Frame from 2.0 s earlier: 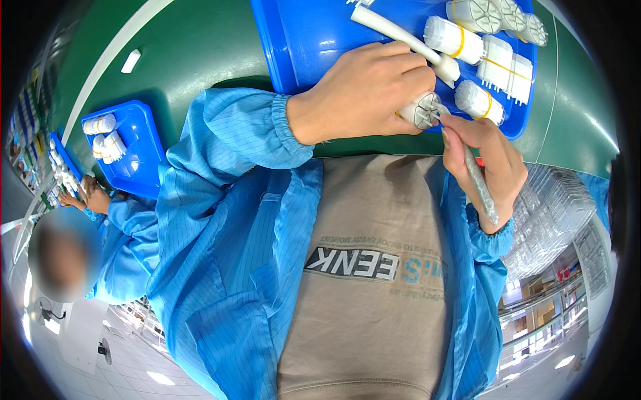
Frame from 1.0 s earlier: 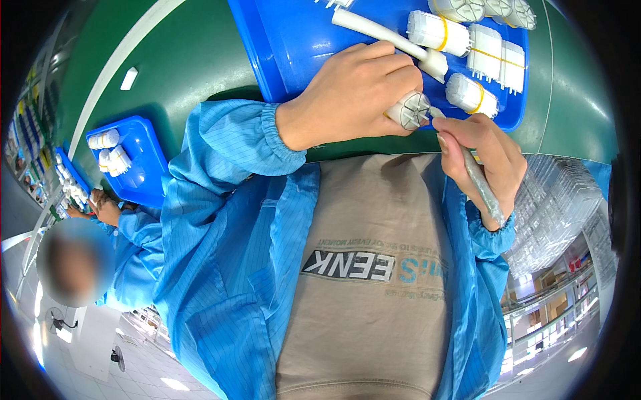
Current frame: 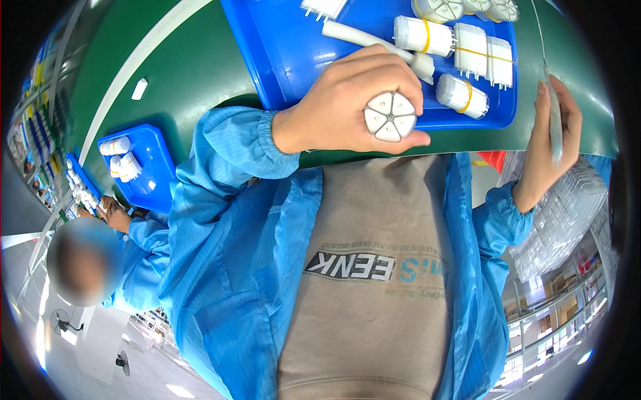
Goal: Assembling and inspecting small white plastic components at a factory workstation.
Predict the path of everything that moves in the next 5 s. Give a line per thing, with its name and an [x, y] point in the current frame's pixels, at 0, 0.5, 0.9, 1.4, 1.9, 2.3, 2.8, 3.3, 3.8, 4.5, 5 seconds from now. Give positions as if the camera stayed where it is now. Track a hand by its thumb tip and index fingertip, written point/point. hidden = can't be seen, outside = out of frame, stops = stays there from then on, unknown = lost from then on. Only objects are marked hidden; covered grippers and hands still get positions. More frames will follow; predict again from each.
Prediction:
slim craft knife: [554, 115] [526, 58] stops
white plastic rod tool: [374, 43] [374, 43] [374, 43] [374, 43] [374, 43] [374, 43] [364, 39] [521, 93] [484, 88] [497, 91] [499, 101]
banded bundle of white plastic parts: [390, 115] outside hidden hidden hidden hidden hidden hidden hidden hidden hidden
banded bundle of white plastic parts: hidden hidden outside outside [240, 20] [293, 12] [404, 110] [415, 102] [411, 101] [425, 101] [425, 104]
left hand: [414, 139]/[418, 108] outside unknown
right hand: [542, 89]/[549, 81] [532, 91]/[548, 94] [388, 71]/[386, 60] [386, 70]/[388, 57] [371, 54]/[372, 38] [398, 54]/[406, 39] [390, 59]/[377, 31] [579, 83]/[535, 41] [565, 94]/[504, 69] [569, 112]/[509, 60] [557, 111]/[509, 106]

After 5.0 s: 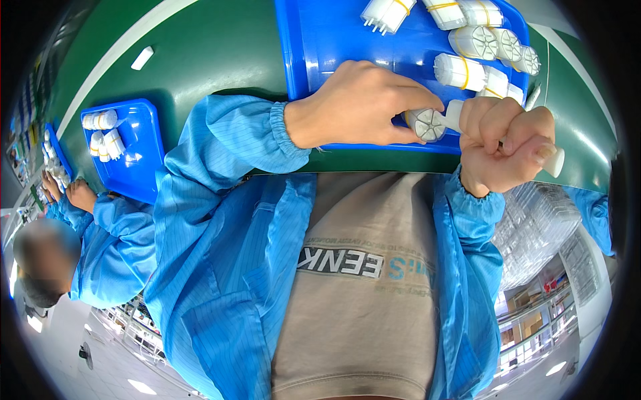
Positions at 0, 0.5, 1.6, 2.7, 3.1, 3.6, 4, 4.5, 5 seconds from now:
white plastic rod tool: [503, 135] [476, 139] [490, 145] [513, 181] [490, 175] [491, 171] [504, 182] [483, 183] [489, 185]
banded bundle of white plastic parts: [426, 123] [426, 120] [420, 128] [420, 133] [424, 133] stops
left hand: [416, 134]/[430, 106] [415, 137]/[431, 103] [399, 136]/[421, 114] [408, 151]/[435, 121] [410, 147]/[438, 118] [412, 150]/[436, 123] [410, 149]/[437, 122] [411, 155]/[445, 128] [408, 152]/[444, 127]
right hand: [548, 149]/[506, 138] [479, 149]/[476, 138] [518, 156]/[493, 147] [548, 184]/[520, 177] [476, 160]/[485, 157] [482, 142]/[483, 150] [539, 189]/[509, 179] [471, 173]/[472, 166] [498, 181]/[483, 170]

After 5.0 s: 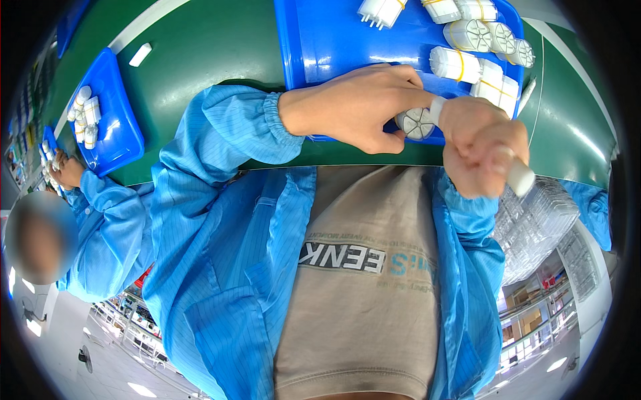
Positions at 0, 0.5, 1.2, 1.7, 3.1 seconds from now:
white plastic rod tool: [478, 143] [494, 143] [481, 134] [471, 126] [510, 120]
banded bundle of white plastic parts: [416, 121] [418, 111] [417, 108] [412, 104] hidden
left hand: [396, 137]/[433, 110] [413, 134]/[435, 94] [403, 125]/[427, 93] [399, 124]/[425, 91] outside
right hand: [492, 155]/[475, 146] [529, 162]/[498, 154] [494, 141]/[480, 131] [466, 124]/[462, 124] [504, 88]/[495, 97]

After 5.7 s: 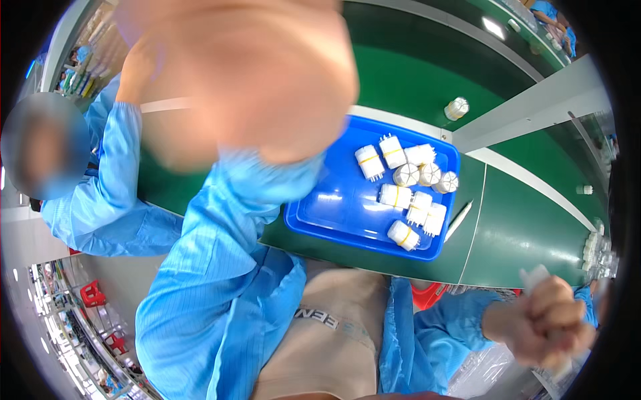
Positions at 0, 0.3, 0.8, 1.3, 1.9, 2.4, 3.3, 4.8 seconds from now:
white plastic rod tool: [551, 322] [502, 294] [478, 281] [427, 230] [401, 230] [388, 235] [391, 233] [384, 229]
banded bundle of white plastic parts: [370, 162] [370, 162] [385, 169] [368, 211] [366, 226] [367, 226] [362, 226] [362, 219]
left hand: [412, 17]/outside [384, 134]/[400, 131] [382, 188]/[391, 161] [362, 223]/[379, 207] [357, 237]/[379, 222] [359, 237]/[381, 223] [357, 241]/[379, 225] [354, 232]/[381, 220]
right hand: [557, 360]/[551, 333] [519, 282]/[512, 288] [497, 261]/[491, 268] [474, 215]/[444, 227] [434, 216]/[416, 225] [389, 235]/[394, 236] [412, 228]/[401, 241] [390, 220]/[391, 231]

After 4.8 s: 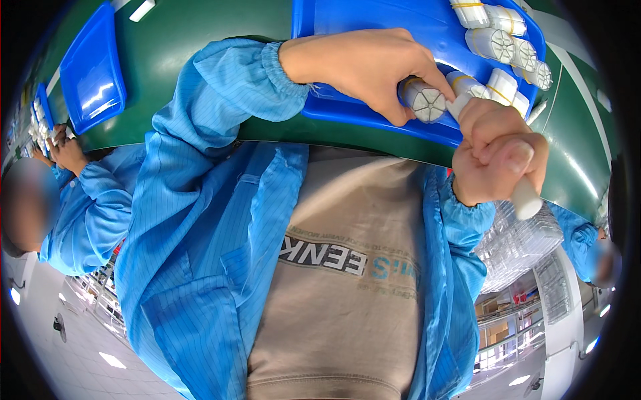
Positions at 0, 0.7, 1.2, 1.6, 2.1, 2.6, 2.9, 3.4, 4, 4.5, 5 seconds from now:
white plastic rod tool: [493, 152] [486, 146] [508, 162] [498, 147] [494, 136] [493, 128] [501, 144] [477, 130] [497, 147] [520, 182] [499, 125]
banded bundle of white plastic parts: [424, 100] [425, 102] [428, 95] [422, 91] [423, 91] [423, 93] [417, 87] [417, 87] [410, 88] [418, 76] [412, 83]
left hand: [405, 116]/[446, 100] [403, 118]/[444, 101] [419, 118]/[454, 97] [402, 106]/[447, 96] [400, 107]/[444, 92] [407, 106]/[447, 92] [399, 105]/[448, 94] [397, 102]/[453, 86] [402, 108]/[460, 87] [413, 102]/[438, 68] [412, 103]/[429, 73]
right hand: [517, 153]/[494, 150] [502, 118]/[488, 136] [555, 161]/[520, 169] [544, 147]/[505, 153] [516, 106]/[506, 130] [512, 92]/[505, 113] [555, 143]/[514, 153] [480, 114]/[481, 122] [551, 156]/[515, 157] [571, 207]/[535, 199] [533, 110]/[513, 119]

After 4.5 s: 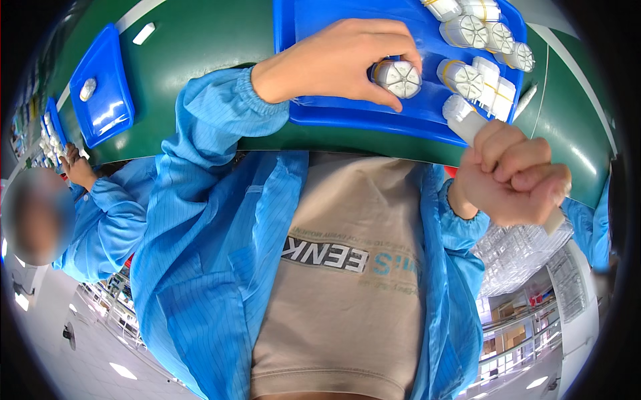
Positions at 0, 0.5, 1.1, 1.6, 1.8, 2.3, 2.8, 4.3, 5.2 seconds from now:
white plastic rod tool: [506, 167] [473, 111] [486, 118] [477, 136] [480, 135] [460, 134] [495, 133] [478, 141] [478, 152]
banded bundle of white plastic parts: [458, 109] hidden hidden [454, 115] [439, 114] [402, 97] [408, 103] [409, 101] [404, 104]
left hand: [396, 103]/[415, 68] [397, 105]/[408, 74] [397, 102]/[416, 74] outside unknown
right hand: [564, 184]/[524, 183] [503, 88]/[488, 103] [534, 122]/[509, 126] [459, 132]/[472, 110] [457, 126]/[470, 106] [427, 131]/[437, 113] [503, 107]/[525, 98] [534, 148]/[498, 140] [519, 145]/[497, 149]

